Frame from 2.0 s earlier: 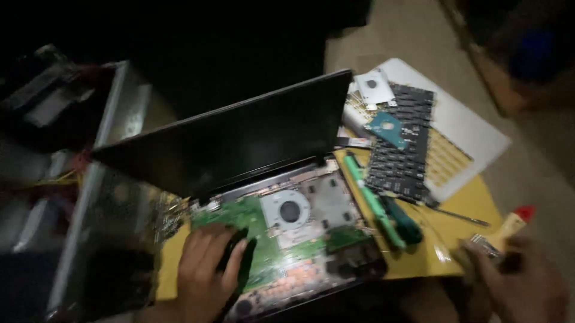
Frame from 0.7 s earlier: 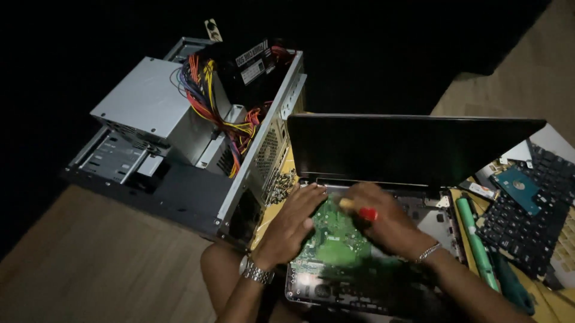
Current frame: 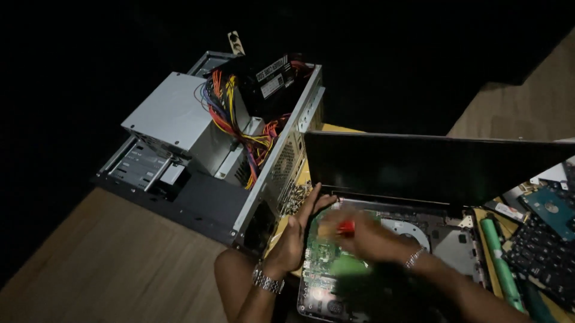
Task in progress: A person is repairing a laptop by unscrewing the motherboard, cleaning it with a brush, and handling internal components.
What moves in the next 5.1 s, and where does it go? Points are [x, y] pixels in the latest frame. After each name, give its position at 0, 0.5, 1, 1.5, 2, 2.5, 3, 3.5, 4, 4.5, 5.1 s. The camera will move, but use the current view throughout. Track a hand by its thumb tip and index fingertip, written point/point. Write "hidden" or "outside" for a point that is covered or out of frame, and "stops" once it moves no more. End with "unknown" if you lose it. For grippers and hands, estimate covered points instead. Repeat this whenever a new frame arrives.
wooden brush with red tip: [336, 230] [351, 232] [379, 245] [392, 264] [415, 242] [431, 227] [423, 231] [330, 211] [394, 209] [444, 221] [469, 233]
left hand: [291, 220]/[318, 183] [299, 223]/[320, 185] [349, 292]/[359, 218] [349, 290]/[360, 218] [351, 290]/[359, 218] [381, 307]/[385, 231] [388, 320]/[393, 238] [397, 316]/[376, 246] [389, 318]/[385, 235] [394, 316]/[377, 242] [395, 315]/[380, 239]
right hand: [333, 242]/[323, 229] [336, 241]/[329, 240] [371, 254]/[360, 244] [391, 270]/[377, 272] [423, 239]/[395, 250] [424, 230]/[412, 228] [406, 242]/[408, 231] [342, 214]/[333, 203] [391, 217]/[392, 213] [438, 236]/[441, 226] [472, 251]/[458, 233]

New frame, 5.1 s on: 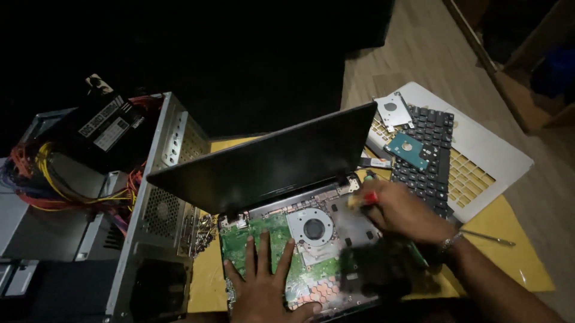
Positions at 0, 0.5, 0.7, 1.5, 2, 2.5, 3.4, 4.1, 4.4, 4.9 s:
wooden brush with red tip: [361, 199] [303, 251] [325, 238] [273, 291] outside [253, 319] [377, 254] [387, 292] [390, 273] [365, 200]
left hand: [322, 308]/[292, 240] [323, 311]/[291, 240] [326, 307]/[294, 238] outside/[272, 256] outside/[244, 266] outside/[241, 267] outside/[306, 254] outside/[332, 264] outside/[331, 264] outside/[329, 267]
right hand: [368, 214]/[354, 203] [303, 266]/[307, 262] [332, 259]/[330, 261] [303, 307]/[293, 292] outside outside [378, 283]/[390, 288] [388, 302]/[408, 314] [397, 264]/[397, 283] [359, 213]/[376, 222]

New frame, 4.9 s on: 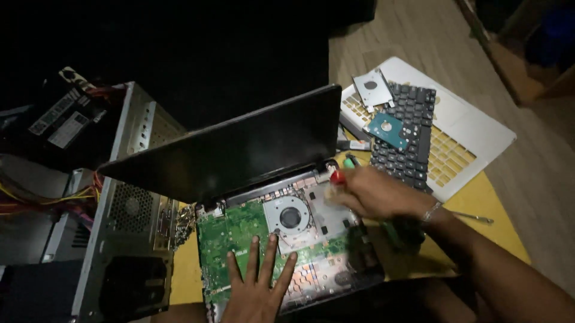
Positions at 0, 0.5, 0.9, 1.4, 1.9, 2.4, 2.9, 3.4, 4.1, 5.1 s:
wooden brush with red tip: [334, 185] [362, 212] [378, 236] [315, 219] [341, 219] [311, 237] [214, 244] [192, 237] [270, 194] [328, 174]
left hand: outside/[296, 254] outside/[296, 252] [319, 314]/[295, 247] [307, 312]/[290, 252] [299, 312]/[277, 261] [259, 303]/[237, 269] [233, 293]/[185, 255] [229, 293]/[177, 252] [226, 297]/[193, 255] [240, 292]/[208, 252]
right hand: [328, 199]/[345, 206] [352, 221]/[367, 240] [369, 250]/[392, 267] [309, 238]/[323, 248] [337, 237]/[337, 248] [313, 253]/[315, 247] [220, 254]/[219, 254] [208, 238]/[189, 248] [276, 199]/[276, 194] [325, 203]/[327, 205]

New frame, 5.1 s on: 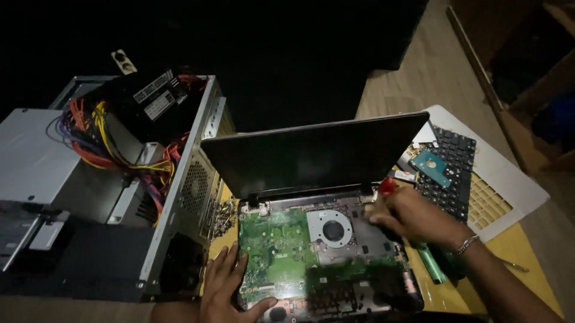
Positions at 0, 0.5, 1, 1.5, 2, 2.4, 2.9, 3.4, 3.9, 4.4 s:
wooden brush with red tip: [379, 196] [379, 203] [350, 209] [324, 221] [335, 233] [353, 233] [567, 245] [561, 279] outside outside
left hand: [272, 297]/[247, 251] [273, 296]/[246, 250] [273, 297]/[246, 249] [271, 296]/[246, 248] [274, 296]/[246, 249] [274, 297]/[247, 248] [283, 296]/[259, 248] [442, 235]/[442, 207] [419, 177]/[413, 182] [441, 193]/[446, 185]
right hand: [374, 222]/[373, 225] [388, 215]/[371, 203] [345, 223]/[343, 217] [322, 243]/[322, 241] [332, 227]/[332, 248] [362, 251]/[375, 247] [539, 239]/[532, 247] [519, 264]/[523, 258] [523, 295]/[555, 262] [533, 268]/[523, 264]

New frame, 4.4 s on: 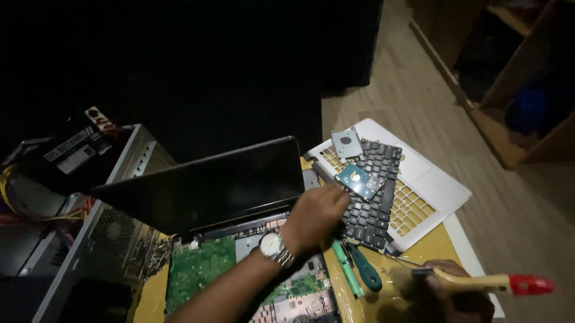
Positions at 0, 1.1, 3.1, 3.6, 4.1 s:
wooden brush with red tip: [472, 283] [322, 274] [352, 314] [341, 282] [336, 281]
black SSD stick with white label: hidden [281, 283] [265, 310] [260, 319] [263, 314]
left hand: [348, 209]/[348, 201] outside/[256, 259] outside/[250, 282] outside/[248, 281] outside/[247, 274]
right hand: [431, 275]/[426, 271] [287, 306]/[294, 302] [365, 316]/[357, 311] [332, 301]/[316, 307] [294, 291]/[301, 284]

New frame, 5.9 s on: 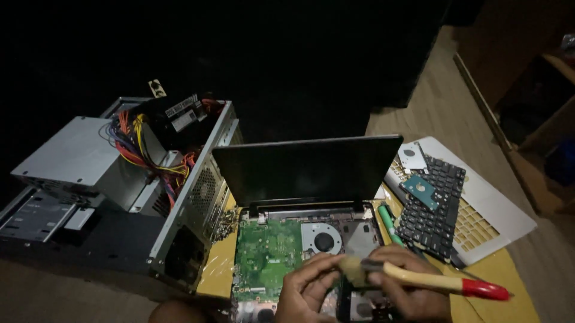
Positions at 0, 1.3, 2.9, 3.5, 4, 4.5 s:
wooden brush with red tip: [418, 279] [405, 286] [409, 289] [408, 309] [413, 290] [381, 295]
black SSD stick with white label: [344, 294] [330, 284] [338, 293] [337, 288] [330, 289] [346, 294]
left hand: [348, 308]/[344, 259] outside/[352, 275] [334, 316]/[329, 252] [327, 283]/[335, 266] [327, 297]/[325, 258] [362, 318]/[354, 271]
right hand: [387, 291]/[378, 291] [401, 296]/[398, 294] [427, 297]/[413, 300] [391, 292]/[386, 295] [372, 292]/[363, 266] [346, 299]/[351, 309]

